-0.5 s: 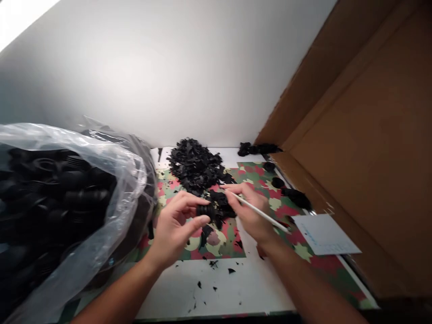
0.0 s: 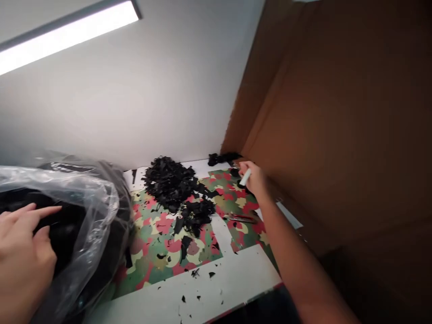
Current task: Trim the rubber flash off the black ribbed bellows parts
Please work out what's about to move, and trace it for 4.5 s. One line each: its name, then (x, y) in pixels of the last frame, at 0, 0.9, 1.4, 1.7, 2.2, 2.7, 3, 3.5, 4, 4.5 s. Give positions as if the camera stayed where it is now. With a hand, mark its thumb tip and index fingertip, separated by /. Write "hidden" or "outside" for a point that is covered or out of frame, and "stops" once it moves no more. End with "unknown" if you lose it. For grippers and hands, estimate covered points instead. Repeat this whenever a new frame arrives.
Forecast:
long white trimming tool: (245, 177) (205, 232) (222, 231) (222, 239) (229, 224) (229, 219) (227, 226) (230, 224) (234, 225) (231, 239)
black ribbed rubber bellows: (236, 173) (179, 215) (183, 216) (184, 213) (185, 214) (183, 214) (182, 214) (181, 215) (179, 220) (180, 221)
right hand: (241, 164)/(237, 166) (185, 222)/(182, 212) (187, 214)/(196, 230) (187, 221)/(190, 229) (191, 211)/(200, 231) (191, 210)/(205, 233) (188, 212)/(201, 233) (190, 212)/(203, 231) (202, 213)/(194, 213) (193, 230)/(192, 233)

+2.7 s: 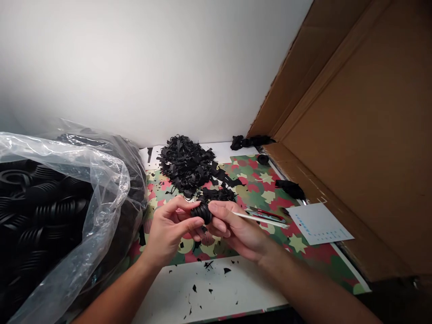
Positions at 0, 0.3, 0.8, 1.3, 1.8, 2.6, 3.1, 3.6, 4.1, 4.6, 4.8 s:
long white trimming tool: (260, 220) (256, 227) (260, 226) (268, 229) (260, 244) (229, 183) (229, 198) (244, 212) (274, 209) (243, 208) (251, 214)
black ribbed rubber bellows: (202, 213) (199, 212) (200, 214) (195, 217) (196, 219) (201, 209) (200, 211) (198, 213) (192, 212) (199, 217) (197, 216)
left hand: (205, 219)/(199, 209) (208, 224)/(200, 204) (201, 216)/(197, 209) (200, 216)/(197, 213) (204, 219)/(201, 217) (195, 214)/(199, 187) (205, 218)/(199, 204) (200, 214)/(197, 208) (199, 211)/(195, 211) (210, 222)/(203, 211) (213, 224)/(204, 208)
right hand: (210, 202)/(223, 228) (205, 204)/(218, 228) (208, 205)/(221, 226) (223, 207)/(212, 204) (209, 223)/(208, 228) (213, 198)/(212, 208) (202, 212)/(202, 219) (204, 214)/(204, 221) (255, 198)/(217, 207) (200, 207)/(209, 230) (204, 208)/(215, 233)

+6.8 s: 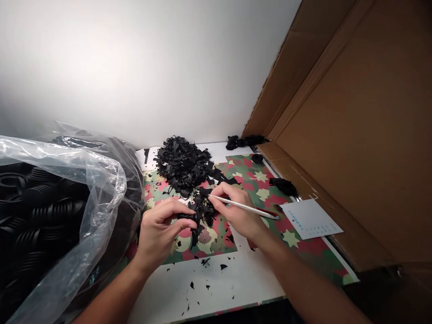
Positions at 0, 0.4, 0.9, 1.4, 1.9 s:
long white trimming tool: (244, 207) (254, 235) (249, 244) (235, 257) (245, 213)
right hand: (212, 196)/(216, 204) (207, 221)/(210, 227) (208, 222)/(205, 230) (205, 218)/(200, 226) (215, 194)/(217, 201)

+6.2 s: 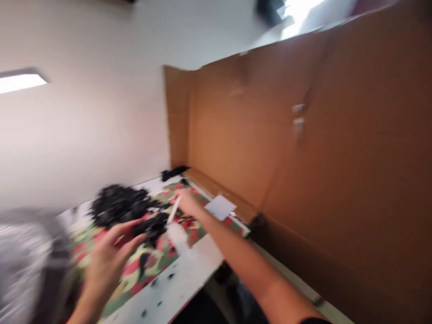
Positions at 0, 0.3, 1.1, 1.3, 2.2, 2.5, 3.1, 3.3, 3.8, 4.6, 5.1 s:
long white trimming tool: (174, 211) (160, 233) (165, 230) (147, 257) (164, 243) (147, 251) (160, 227) (166, 222) (167, 228) (162, 247) (152, 268)
black ribbed rubber bellows: hidden (126, 242) (126, 243) (126, 240) (122, 248) (125, 250) (127, 251) (128, 249) (125, 253) stops
left hand: (143, 237)/(136, 232) (132, 246)/(128, 237) (125, 245)/(122, 244) (128, 243)/(126, 234) (130, 247)/(125, 242) (132, 250)/(128, 249) (135, 248)/(129, 249) (136, 250)/(132, 248) (134, 251)/(130, 248) stops
right hand: (172, 186)/(171, 184) (129, 226)/(141, 237) (128, 228)/(142, 249) (126, 241)/(129, 251) (127, 237)/(140, 256) (126, 243)/(131, 244) (154, 209)/(156, 217) (152, 208)/(160, 216) (137, 231)/(135, 233) (134, 250)/(134, 257) (134, 245)/(130, 255)

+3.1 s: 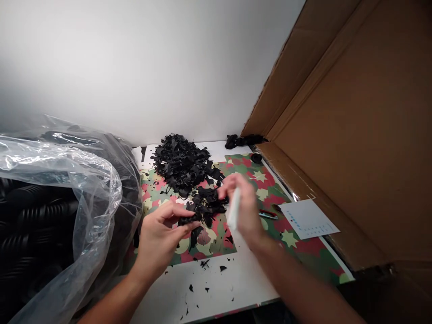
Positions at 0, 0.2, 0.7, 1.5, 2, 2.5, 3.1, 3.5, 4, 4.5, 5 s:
long white trimming tool: (234, 209) (237, 201) (252, 223) (241, 245) (222, 263) (240, 242) (227, 245) (236, 236) (234, 244) (241, 211) (245, 216)
black ribbed rubber bellows: (190, 219) (192, 216) (186, 217) (183, 218) (183, 217) (182, 220) (185, 223) (182, 222) (179, 222) (189, 221) (187, 218)
left hand: (199, 220)/(192, 217) (201, 225)/(194, 215) (197, 221)/(191, 212) (198, 222)/(191, 218) (196, 219)/(191, 215) (194, 223)/(189, 220) (200, 228)/(192, 223) (197, 225)/(190, 223) (191, 228)/(188, 227) (201, 231)/(192, 214) (197, 224)/(191, 212)
right hand: (229, 181)/(228, 191) (223, 175)/(228, 188) (207, 204)/(201, 202) (200, 224)/(198, 231) (199, 216)/(193, 225) (196, 226)/(197, 233) (204, 206)/(197, 213) (195, 225)/(199, 232) (192, 227)/(192, 235) (217, 188)/(218, 197) (213, 193)/(217, 203)

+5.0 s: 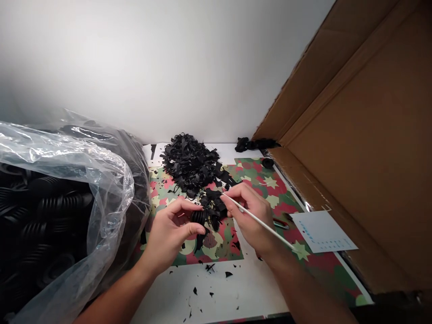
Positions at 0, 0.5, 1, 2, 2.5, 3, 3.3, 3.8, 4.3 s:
long white trimming tool: (258, 221) (254, 244) (248, 243) (272, 221) (268, 248) (263, 249) (238, 262) (266, 207) (288, 216)
left hand: (207, 224)/(201, 212) (209, 226)/(198, 216) (208, 223)/(198, 209) (202, 215)/(204, 217) stops
right hand: (225, 194)/(228, 205) (218, 202)/(213, 212) (210, 211)/(229, 215) (247, 194)/(220, 194) (216, 225)/(215, 228) (214, 222)/(211, 229) (213, 216)/(204, 225) (222, 199)/(218, 205) (259, 197)/(223, 210)

